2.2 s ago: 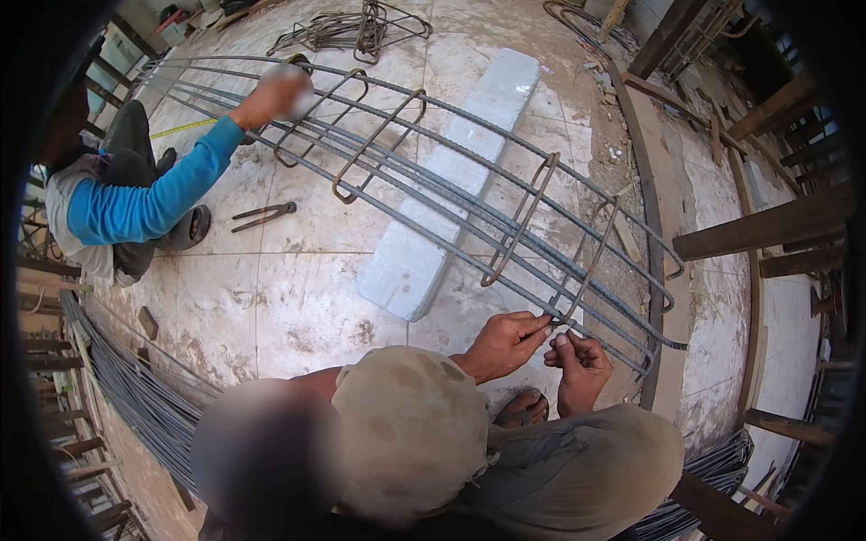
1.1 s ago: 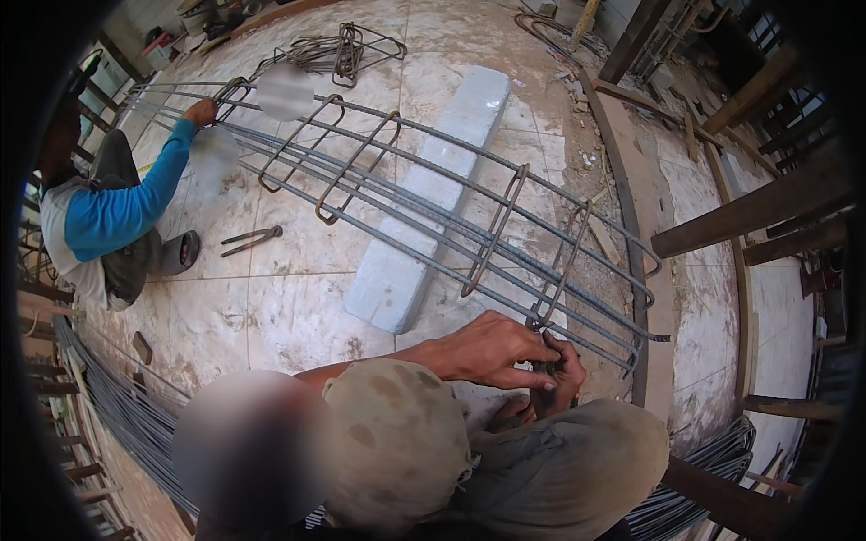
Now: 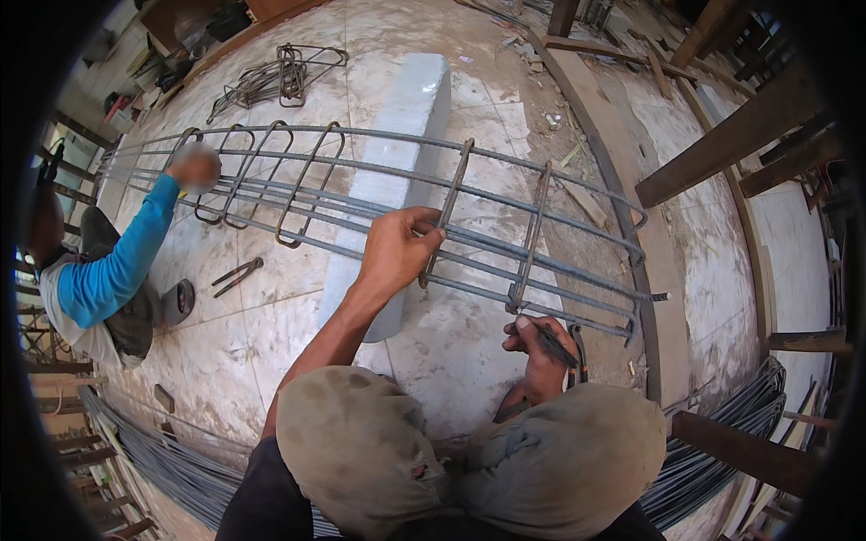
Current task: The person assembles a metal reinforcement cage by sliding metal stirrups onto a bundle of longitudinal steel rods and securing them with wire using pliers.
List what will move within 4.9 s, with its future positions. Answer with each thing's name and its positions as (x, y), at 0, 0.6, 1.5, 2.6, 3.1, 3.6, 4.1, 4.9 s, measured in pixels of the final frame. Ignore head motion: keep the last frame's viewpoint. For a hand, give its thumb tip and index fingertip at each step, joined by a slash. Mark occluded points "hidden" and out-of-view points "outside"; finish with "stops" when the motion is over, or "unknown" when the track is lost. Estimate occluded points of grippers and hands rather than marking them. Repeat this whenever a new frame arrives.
rectangular steel stirrup: (448, 212) (427, 208) (416, 204) stops
left hand: (439, 235)/(435, 215) (416, 227)/(410, 210) (400, 223)/(397, 207) (417, 230)/(411, 211) (367, 242)/(353, 221) (397, 259)/(389, 238) (496, 326)/(507, 327) (517, 317)/(525, 321)

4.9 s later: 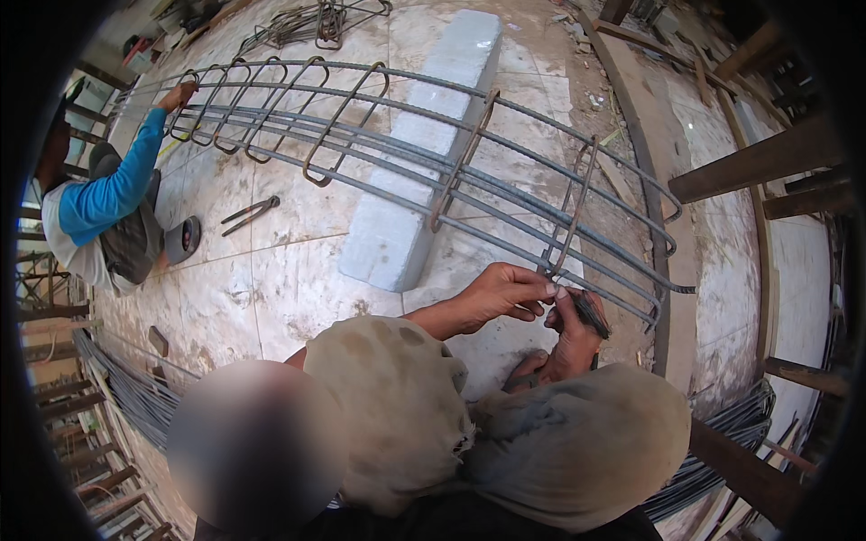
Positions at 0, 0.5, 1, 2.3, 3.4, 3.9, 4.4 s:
pliers with black and orange handles: (592, 341) (592, 341) (592, 341) (592, 350) (575, 332) (556, 326) (554, 326)
small coil of tie wire: (589, 314) (583, 317) (540, 314) (519, 310) (522, 316) (517, 321) (529, 329)
left hand: (548, 284)/(553, 290) (551, 287)/(549, 296) (558, 289)/(548, 295) (528, 291)/(512, 297) (541, 292)/(523, 294) (537, 296)/(518, 297) (531, 310)/(522, 302)
right hand: (561, 290)/(565, 291) (560, 296)/(562, 291) (519, 315)/(516, 308) (572, 383)/(597, 370) (515, 388)/(544, 356) (563, 371)/(591, 343) (570, 370)/(596, 341)

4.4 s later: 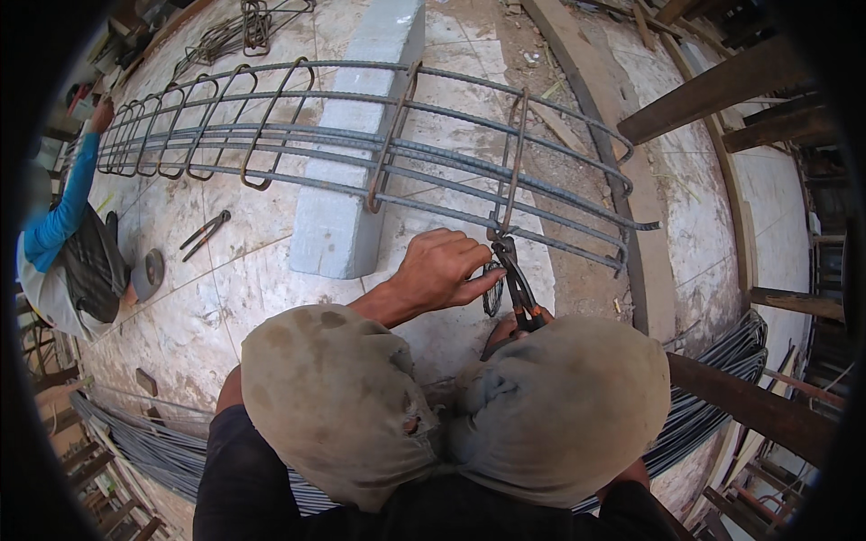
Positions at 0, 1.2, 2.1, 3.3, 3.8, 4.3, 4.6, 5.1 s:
pliers with black and orange handles: (518, 285) (514, 277) (505, 293) (513, 291) (515, 288) (526, 328) (533, 314) (599, 300)
small coil of tie wire: (492, 292) (512, 279) stops
left hand: (490, 272)/(479, 265) (557, 199)/(592, 141) (530, 92)/(506, 99) (492, 227)/(520, 225) (493, 231)/(511, 221) (514, 318)/(567, 316) (520, 339)/(549, 339) (577, 306)/(611, 278)
right hand: (544, 328)/(566, 294) (520, 333)/(542, 306) (510, 333)/(525, 309) (488, 335)/(508, 323) (486, 341)/(511, 324) (511, 354)/(504, 347) (527, 365)/(541, 351) (628, 319)/(638, 302)

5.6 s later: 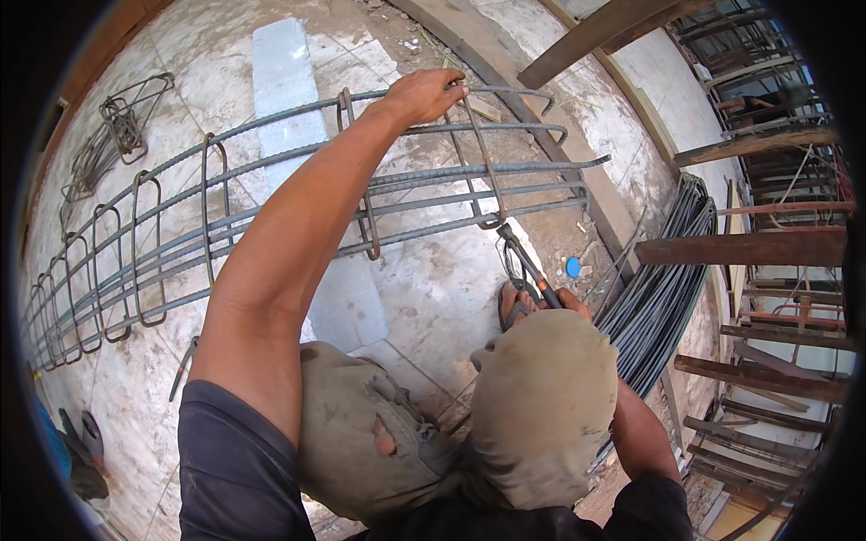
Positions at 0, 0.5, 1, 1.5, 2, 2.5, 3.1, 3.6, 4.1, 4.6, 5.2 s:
pliers with black and orange handles: (530, 270) (509, 269) (582, 287) (602, 227) (565, 244) (535, 267) (534, 272) (544, 266) (540, 273) (527, 268) (554, 264)
left hand: (469, 92)/(458, 75) (460, 91)/(446, 77) (579, 301)/(611, 252) (594, 237)/(600, 207) (520, 97)/(499, 67) (473, 99)/(461, 80) (561, 247)/(600, 203) (551, 300)/(559, 287) (574, 213)/(578, 183) (460, 91)/(448, 75) (585, 187)/(602, 141)
right hand: (539, 306)/(553, 312) (515, 293)/(512, 295) (576, 306)/(586, 319) (635, 222)/(626, 202) (611, 271)/(615, 255) (537, 311)/(547, 309) (548, 328)/(547, 324) (570, 323)/(582, 291) (550, 310)/(565, 306) (531, 315)/(544, 313) (579, 310)/(590, 315)

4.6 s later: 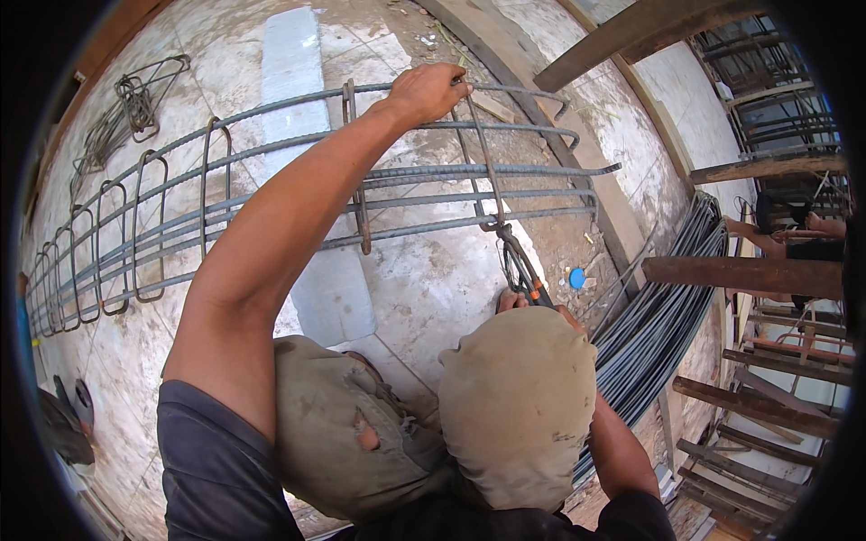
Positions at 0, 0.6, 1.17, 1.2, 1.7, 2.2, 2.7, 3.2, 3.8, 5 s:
pliers with black and orange handles: (525, 275) (551, 273) (592, 238) (597, 242) (548, 273) (534, 274) (546, 289) (548, 288) (574, 286) (574, 286)
small coil of tie wire: (513, 268) (513, 268) (513, 268) (513, 268) (513, 268) (513, 268) (549, 185) (585, 88) (626, 111) (549, 28)
left hand: (466, 88)/(456, 72) (587, 194)/(609, 147) (569, 285)/(603, 232) (564, 291)/(599, 236) (547, 307)/(578, 285) (603, 202)/(609, 150) (545, 275)/(536, 271) (591, 66)/(596, 62) (600, 82)/(592, 76) (539, 30)/(540, 32)
right hand: (524, 323)/(540, 322) (574, 323)/(585, 329) (622, 269)/(640, 271) (617, 270)/(637, 278) (572, 319)/(591, 300) (545, 322)/(558, 323) (540, 320)/(548, 324) (572, 342)/(565, 330) (610, 161)/(633, 138) (602, 38)/(588, 48)

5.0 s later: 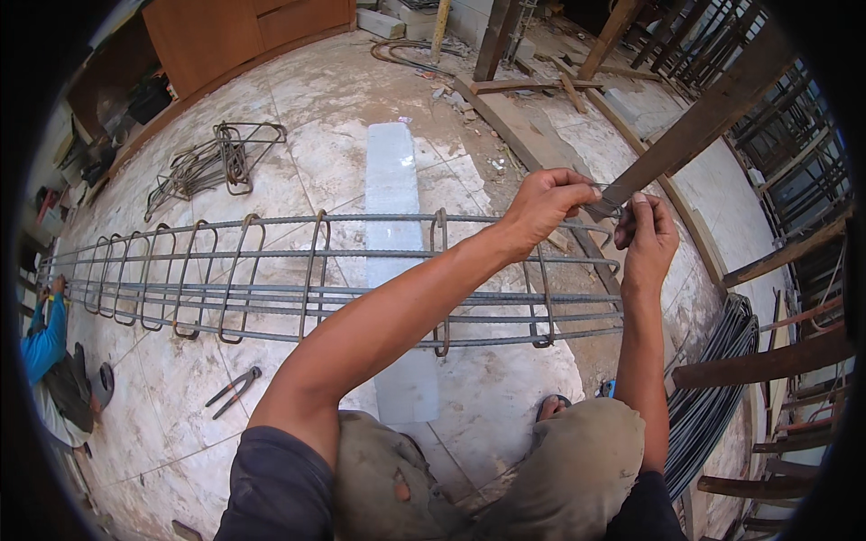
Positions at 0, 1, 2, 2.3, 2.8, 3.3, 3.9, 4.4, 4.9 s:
small coil of tie wire: (599, 203) (610, 171) hidden hidden (472, 261) (486, 251) (500, 252) hidden hidden
left hand: (592, 192)/(594, 190) (617, 163)/(606, 189) (512, 221)/(499, 237) (485, 240)/(475, 254) (481, 237)/(486, 245) (491, 232)/(493, 240) (503, 229)/(504, 235) (521, 226)/(509, 242) (530, 227)/(500, 244)
right hand: (638, 194)/(627, 203) (631, 176)/(620, 179) (569, 183)/(557, 187) (522, 211)/(517, 215) (515, 213)/(514, 221) (519, 215)/(518, 218) (499, 202)/(504, 214) (504, 194)/(506, 200) (515, 189)/(516, 193)

